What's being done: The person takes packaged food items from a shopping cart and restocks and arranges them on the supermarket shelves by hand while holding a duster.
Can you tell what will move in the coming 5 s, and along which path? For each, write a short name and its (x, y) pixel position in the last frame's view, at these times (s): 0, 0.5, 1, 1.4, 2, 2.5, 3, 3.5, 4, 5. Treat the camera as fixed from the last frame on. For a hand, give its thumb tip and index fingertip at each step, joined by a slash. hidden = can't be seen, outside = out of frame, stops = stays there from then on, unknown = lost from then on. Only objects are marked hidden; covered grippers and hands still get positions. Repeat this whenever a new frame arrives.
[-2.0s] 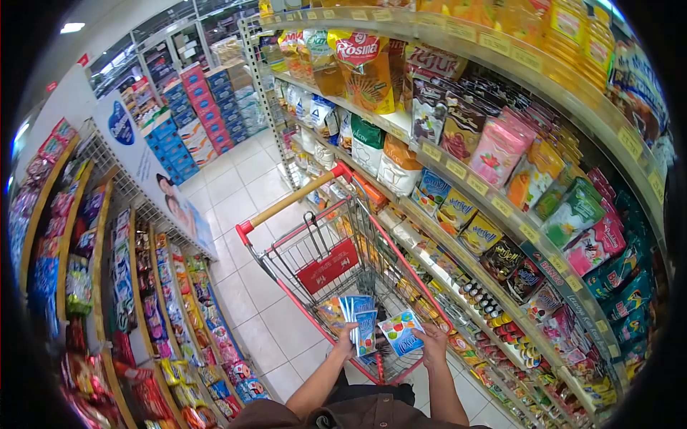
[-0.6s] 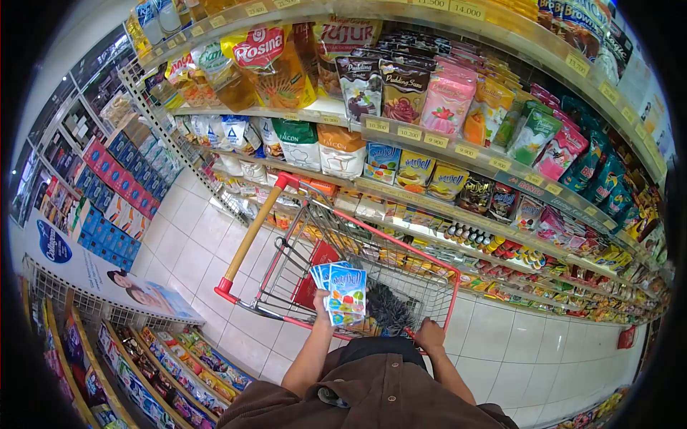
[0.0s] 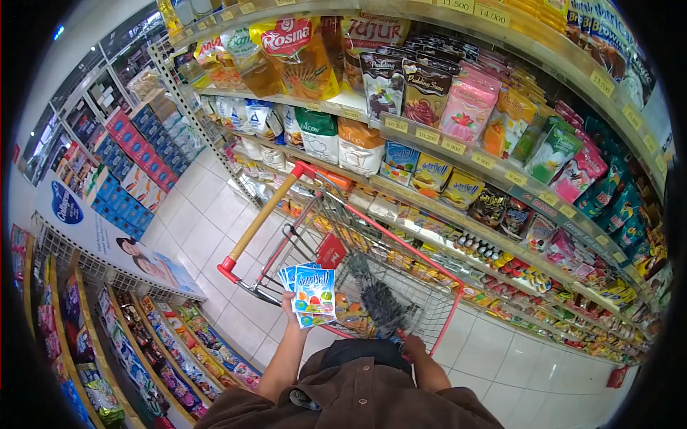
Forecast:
grey fluffy duster with red handle: (378, 298) (383, 277) (366, 311) (375, 292) (373, 292) (375, 295) (375, 309) (398, 321) (431, 320) (451, 308)
bunch of blue Nutrijell packets: (308, 293) (308, 292) (304, 263) (306, 257) (311, 253) (300, 239) (313, 245) (326, 265) (343, 264) (359, 221)
left hand: (290, 291)/(311, 276) (295, 293)/(309, 275) (314, 264)/(321, 259) (308, 254)/(318, 255) (311, 255)/(323, 251) (298, 249)/(305, 236) (312, 259)/(315, 248) (310, 266)/(333, 255) (323, 264)/(354, 246) (343, 229)/(362, 213)
right hand: (405, 346)/(409, 341) (418, 342)/(419, 347) (424, 366)/(432, 372) (428, 355)/(435, 361) (420, 357)/(426, 366) (423, 354)/(428, 362) (430, 360)/(438, 364) (456, 370)/(464, 373) (460, 376)/(463, 385) (454, 381)/(452, 392)

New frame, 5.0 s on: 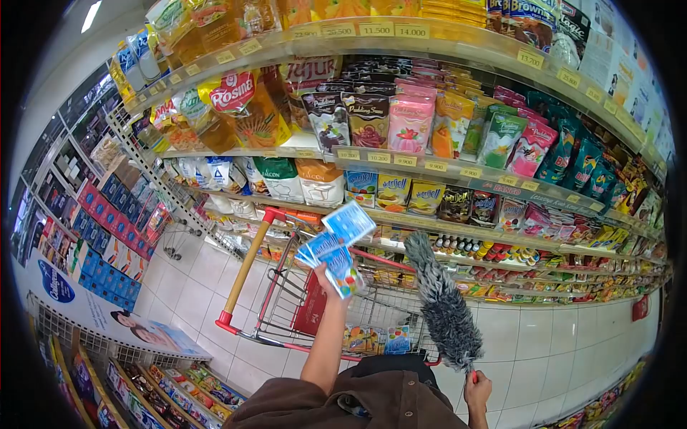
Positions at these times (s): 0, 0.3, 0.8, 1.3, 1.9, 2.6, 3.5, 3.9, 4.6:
grey fluffy duster with red handle: (444, 307) (448, 314) (453, 307) (451, 299) (443, 294) (403, 300) (422, 303) (406, 312) (409, 306)
bunch of blue Nutrijell packets: (335, 251) (352, 210) (354, 193) (379, 187) (358, 238) (329, 249) (347, 291) (339, 285) (339, 276)
left hand: (322, 262)/(336, 243) (341, 210)/(356, 202) (343, 190)/(358, 181) (375, 180)/(383, 176) (347, 232)/(360, 223) (329, 251)/(345, 239) (343, 291)/(356, 282) (332, 279)/(350, 270) (331, 271)/(350, 259)
right hand: (470, 372)/(472, 382) (469, 380)/(469, 390) (471, 372)/(470, 380) (476, 360)/(474, 373) (475, 360)/(476, 367) (466, 347)/(474, 352) (469, 347)/(475, 362) (470, 353)/(476, 358) (471, 349)/(478, 353)

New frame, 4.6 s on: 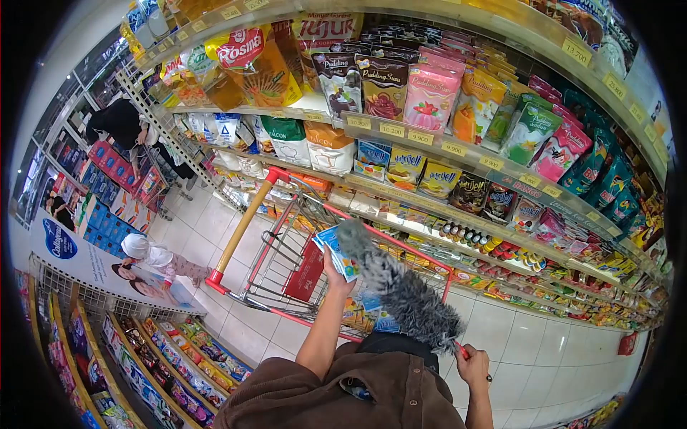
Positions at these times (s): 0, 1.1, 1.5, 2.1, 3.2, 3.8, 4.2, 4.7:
grey fluffy duster with red handle: (403, 293) (424, 279) (398, 291) (426, 290) (428, 289) (435, 278) (434, 277) (436, 287)
bunch of blue Nutrijell packets: (334, 250) (336, 254) (321, 253) (341, 184) (364, 150) (370, 160) (368, 158) (370, 151)
left hand: (326, 244)/(348, 234) (331, 250)/(328, 250) (328, 245)/(333, 248) (332, 183)/(331, 187) (377, 148)/(366, 144) (382, 151)/(376, 149) (371, 144)/(369, 147) (373, 143)/(371, 144)
right hand: (456, 351)/(463, 356) (460, 349)/(462, 356) (451, 348)/(459, 356) (462, 355)/(466, 363) (462, 351)/(463, 355) (475, 335)/(478, 341) (482, 329)/(483, 336) (482, 330)/(484, 337)

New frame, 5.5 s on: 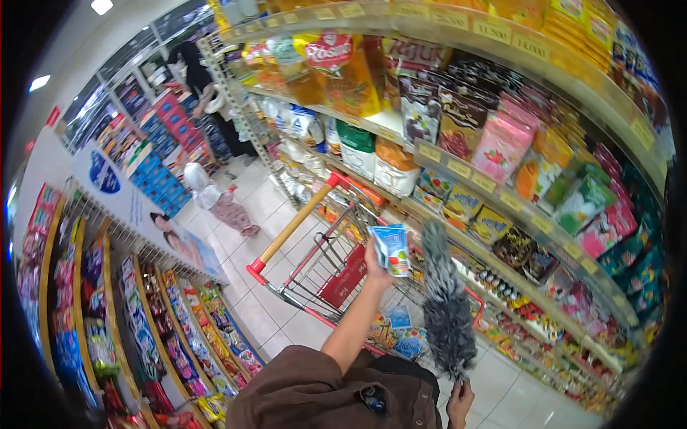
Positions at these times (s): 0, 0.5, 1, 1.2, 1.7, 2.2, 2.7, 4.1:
grey fluffy duster with red handle: (447, 309) (399, 298) (394, 304) (395, 306) (390, 305) (411, 303) (406, 312) (415, 304)
bunch of blue Nutrijell packets: (391, 249) (363, 249) (369, 245) (366, 248) (358, 238) (371, 247) (380, 252) (372, 250)
left hand: (372, 234)/(400, 231) (356, 235)/(383, 235) (364, 235)/(386, 236) (362, 231)/(384, 233) (357, 230)/(377, 228) (360, 229)/(383, 236) (373, 233)/(387, 240) (361, 249)/(383, 240)
right hand: (459, 382)/(455, 387) (418, 382)/(424, 375) (407, 383)/(413, 378) (408, 384)/(415, 379) (409, 387)/(416, 380) (415, 384)/(422, 380) (410, 384)/(414, 382) (423, 388)/(430, 384)

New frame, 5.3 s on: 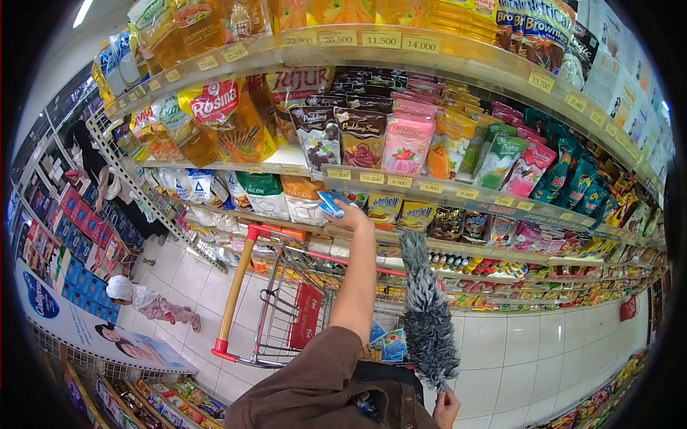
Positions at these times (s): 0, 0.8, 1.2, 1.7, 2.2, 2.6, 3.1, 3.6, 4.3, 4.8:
grey fluffy duster with red handle: (427, 316) (421, 305) (385, 303) (373, 310) (383, 312) (385, 313) (403, 311) (436, 320) (434, 319) (430, 321)
bunch of blue Nutrijell packets: (331, 205) (345, 227) (330, 257) (311, 263) (323, 254) (325, 262) (354, 271) (339, 221) (342, 203) (348, 205)
left hand: (334, 201)/(327, 208) (337, 218)/(352, 212) (306, 247)/(333, 235) (292, 253)/(324, 239) (318, 249)/(319, 241) (307, 250)/(331, 240) (348, 257)/(363, 257) (342, 217)/(335, 216) (362, 207)/(351, 204) (358, 202)/(345, 190)
right hand: (442, 391)/(442, 387) (443, 380)/(441, 377) (432, 371)/(435, 363) (430, 374)/(435, 366) (437, 375)/(440, 369) (434, 377)/(439, 369) (446, 381)/(449, 374) (452, 396)/(453, 389) (446, 390)/(446, 386) (446, 390)/(445, 387)

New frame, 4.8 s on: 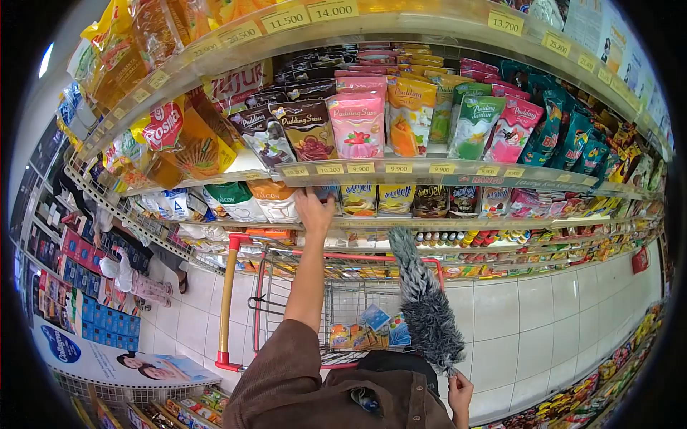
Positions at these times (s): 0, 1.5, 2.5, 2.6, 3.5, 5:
grey fluffy duster with red handle: (427, 306) (483, 340) (478, 343) (479, 346) (478, 339) (483, 331)
small pile of blue Nutrijell packets: (396, 331) (392, 308) (403, 323) (403, 325) (403, 332) (403, 333)
left hand: (328, 194)/(313, 184) (377, 296)/(377, 290) (403, 316)/(399, 301) (401, 317)/(399, 305) (402, 325)/(403, 318) (405, 324)/(404, 318)
right hand: (451, 377)/(450, 373) (489, 395)/(486, 406) (486, 390)/(484, 402) (488, 393)/(486, 405) (491, 384)/(489, 394) (507, 372)/(504, 381)

